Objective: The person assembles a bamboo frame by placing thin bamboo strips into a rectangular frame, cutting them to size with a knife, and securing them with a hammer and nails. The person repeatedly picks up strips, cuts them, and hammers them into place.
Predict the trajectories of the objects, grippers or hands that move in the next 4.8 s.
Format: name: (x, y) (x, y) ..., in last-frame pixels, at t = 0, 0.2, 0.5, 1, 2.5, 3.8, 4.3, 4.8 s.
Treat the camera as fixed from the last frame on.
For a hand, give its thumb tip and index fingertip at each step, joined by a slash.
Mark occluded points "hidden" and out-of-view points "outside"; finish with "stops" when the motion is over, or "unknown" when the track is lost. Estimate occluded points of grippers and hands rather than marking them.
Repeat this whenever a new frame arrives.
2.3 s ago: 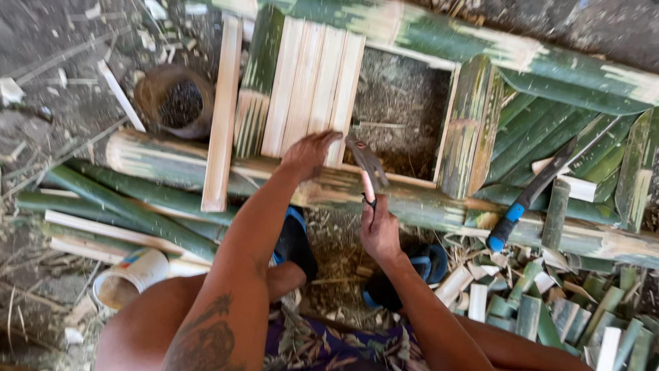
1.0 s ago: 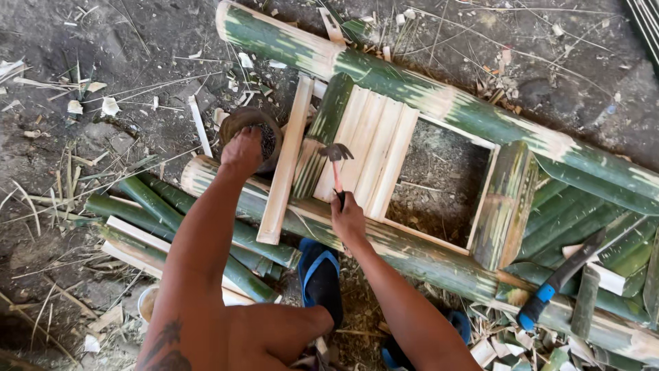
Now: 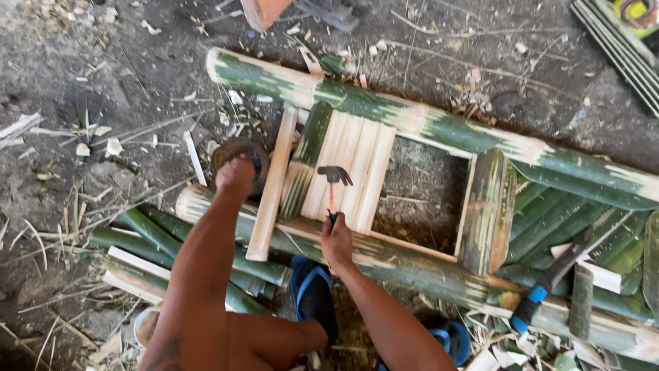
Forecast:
claw hammer with black grip: (332, 198) (330, 199) (365, 192) (405, 157) (404, 153) (336, 194) (326, 188) (326, 188)
split bamboo strip with pale inner face: (273, 183) (273, 183) (273, 183) (273, 183) (273, 183) (290, 175) (373, 182) (390, 202)
left hand: (246, 171)/(244, 169) (242, 166)/(239, 167) (340, 139)/(342, 135) (380, 131)/(378, 129) (384, 159)/(369, 131) (290, 161)/(300, 170) (367, 202)/(362, 194) (382, 212)/(376, 213)
right hand: (326, 222)/(329, 225) (327, 218)/(331, 218) (363, 201)/(359, 206) (407, 164)/(405, 172) (401, 149)/(400, 141) (329, 232)/(340, 210) (372, 227)/(374, 215) (389, 227)/(393, 224)

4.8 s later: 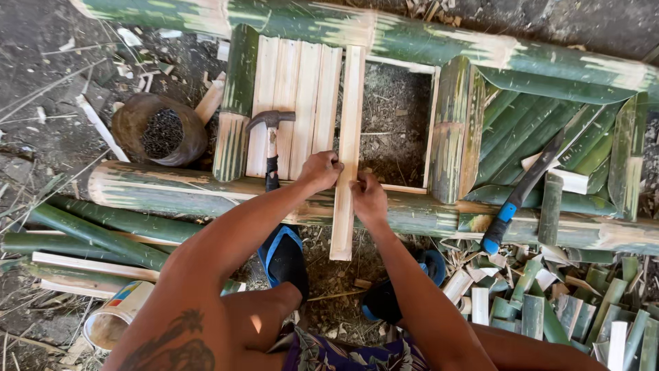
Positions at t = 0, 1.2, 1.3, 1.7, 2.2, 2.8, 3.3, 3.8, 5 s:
machete with blue and black handle: (525, 188) (525, 188) (525, 188) (525, 188) (543, 161) (484, 182) (471, 189) (501, 171) (463, 188)
split bamboo strip with pale inner face: (348, 153) (343, 143) (344, 142) (344, 144) (377, 147) (432, 214) (430, 213) (501, 201) (445, 237)
left hand: (342, 165)/(336, 166) (341, 181)/(341, 167) (340, 182)/(339, 168) (341, 182)/(339, 167) (391, 178)/(384, 160) (470, 208)/(444, 212) (470, 209)/(440, 213) (434, 255)/(427, 248) (429, 260)/(428, 251)
right hand: (352, 181)/(356, 175) (375, 160)/(371, 159) (375, 160)/(371, 158) (373, 162)/(370, 160) (484, 207)/(523, 197) (488, 252)/(496, 241) (476, 249)/(483, 245) (488, 242)/(500, 241) (471, 245)/(483, 240)

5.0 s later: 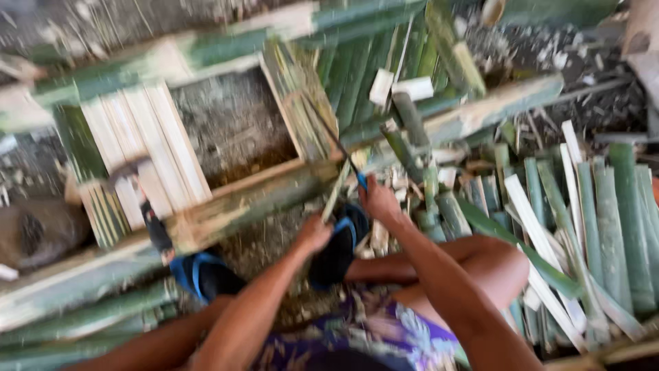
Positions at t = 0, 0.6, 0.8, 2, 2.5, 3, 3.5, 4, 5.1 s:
claw hammer with black grip: (145, 204) (145, 204) (145, 204) (147, 201) (147, 206) (151, 205) (176, 198) (269, 189) (252, 204)
machete with blue and black handle: (338, 142) (360, 120) stops
split bamboo strip with pale inner face: (338, 191) (219, 147) (203, 135) (194, 139) stops
left hand: (335, 217)/(333, 210) (211, 173)/(232, 144) (202, 197)/(196, 173) (24, 220)/(17, 213) (93, 234)/(96, 234) (88, 241)/(91, 240) (25, 215)/(14, 212) (210, 193)/(212, 184) (194, 196)/(214, 173)
right hand: (362, 185)/(371, 175) (258, 185)/(259, 176) (222, 167)/(223, 160) (142, 223)/(145, 198) (137, 230)/(147, 205) (139, 230)/(149, 206) (170, 218)/(170, 203) (272, 206)/(273, 199) (257, 220)/(264, 218)

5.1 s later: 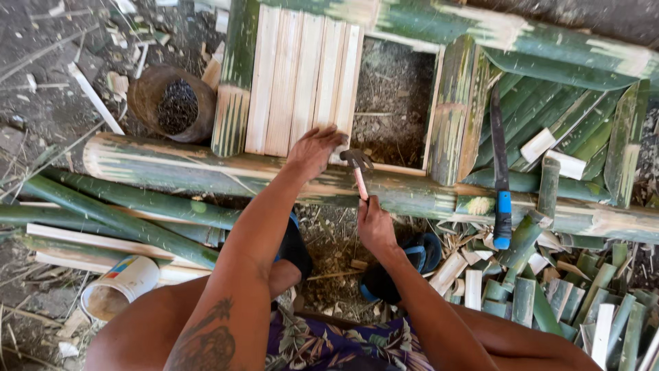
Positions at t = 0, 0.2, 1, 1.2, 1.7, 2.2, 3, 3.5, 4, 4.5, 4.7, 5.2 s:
claw hammer with black grip: (361, 185) (371, 194) (354, 168) (310, 148) (273, 141) (281, 141) (279, 141) (292, 135) (383, 80) (375, 56) (395, 47) (372, 58)
left hand: (318, 149)/(346, 138) (318, 149)/(346, 131) (298, 155)/(326, 129) (228, 107)/(231, 95) (188, 118)/(191, 120) (192, 129)/(192, 128) (185, 126)/(185, 126) (198, 74)/(196, 72) (353, 28)/(352, 27) (355, 31)/(351, 27) (364, 78)/(342, 36) (361, 86)/(338, 47)
right hand: (365, 204)/(368, 205) (364, 204)/(369, 199) (352, 187)/(359, 189) (309, 165)/(313, 169) (269, 155)/(275, 163) (274, 158)/(281, 163) (275, 158)/(281, 164) (287, 156)/(289, 162) (384, 97)/(383, 104) (382, 70)/(381, 74) (395, 63)/(397, 63) (379, 78)/(381, 79)

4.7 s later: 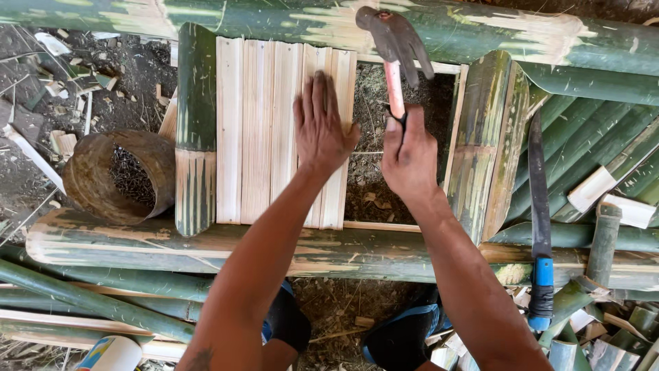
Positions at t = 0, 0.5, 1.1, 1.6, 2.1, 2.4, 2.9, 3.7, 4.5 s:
claw hammer with black grip: (395, 91) (367, 94) (364, 79) (294, 194) (262, 224) stops
split bamboo strip with pale inner face: (118, 284) (118, 284) (118, 284) (118, 284) (118, 284) (118, 284) (116, 295) (57, 304) (314, 212)
left hand: (357, 123)/(323, 74) (354, 134)/(320, 87) (350, 130)/(317, 85) (190, 173)/(180, 161) (121, 286)/(117, 280) (155, 290)/(98, 311) (148, 286)/(104, 306) (61, 328)/(84, 289) (309, 235)/(289, 202)
right hand: (394, 119)/(398, 115) (376, 126)/(379, 124) (372, 113)/(370, 121) (295, 238)/(303, 217) (208, 324)/(205, 305) (204, 337)/(200, 322) (215, 337)/(209, 322) (223, 353)/(220, 337) (319, 268)/(324, 250)

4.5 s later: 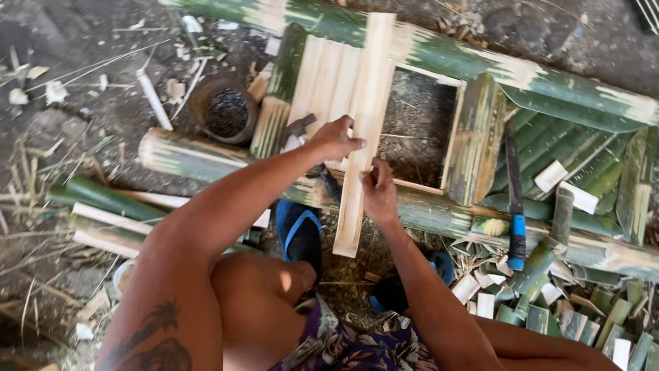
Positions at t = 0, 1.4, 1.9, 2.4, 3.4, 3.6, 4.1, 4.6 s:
machete with blue and black handle: (515, 194) (515, 194) (515, 194) (515, 194) (501, 223) (496, 215) (494, 212) (552, 200)
split bamboo strip with pale inner face: (364, 134) (387, 148) (391, 137) (391, 142) (434, 213) (439, 219) (442, 217) (510, 226)
left hand: (361, 145)/(348, 128) (384, 139)/(382, 131) (385, 174)/(387, 164) (387, 175)/(387, 161) (477, 220)/(448, 218) (480, 223)/(454, 222) (479, 226)/(445, 217) (434, 255)/(426, 248)
right hand: (363, 171)/(368, 160) (389, 160)/(391, 160) (420, 156)/(418, 153) (417, 158)/(414, 155) (487, 261)/(505, 252) (480, 266)/(498, 255) (476, 267)/(490, 264) (507, 259)/(525, 255)

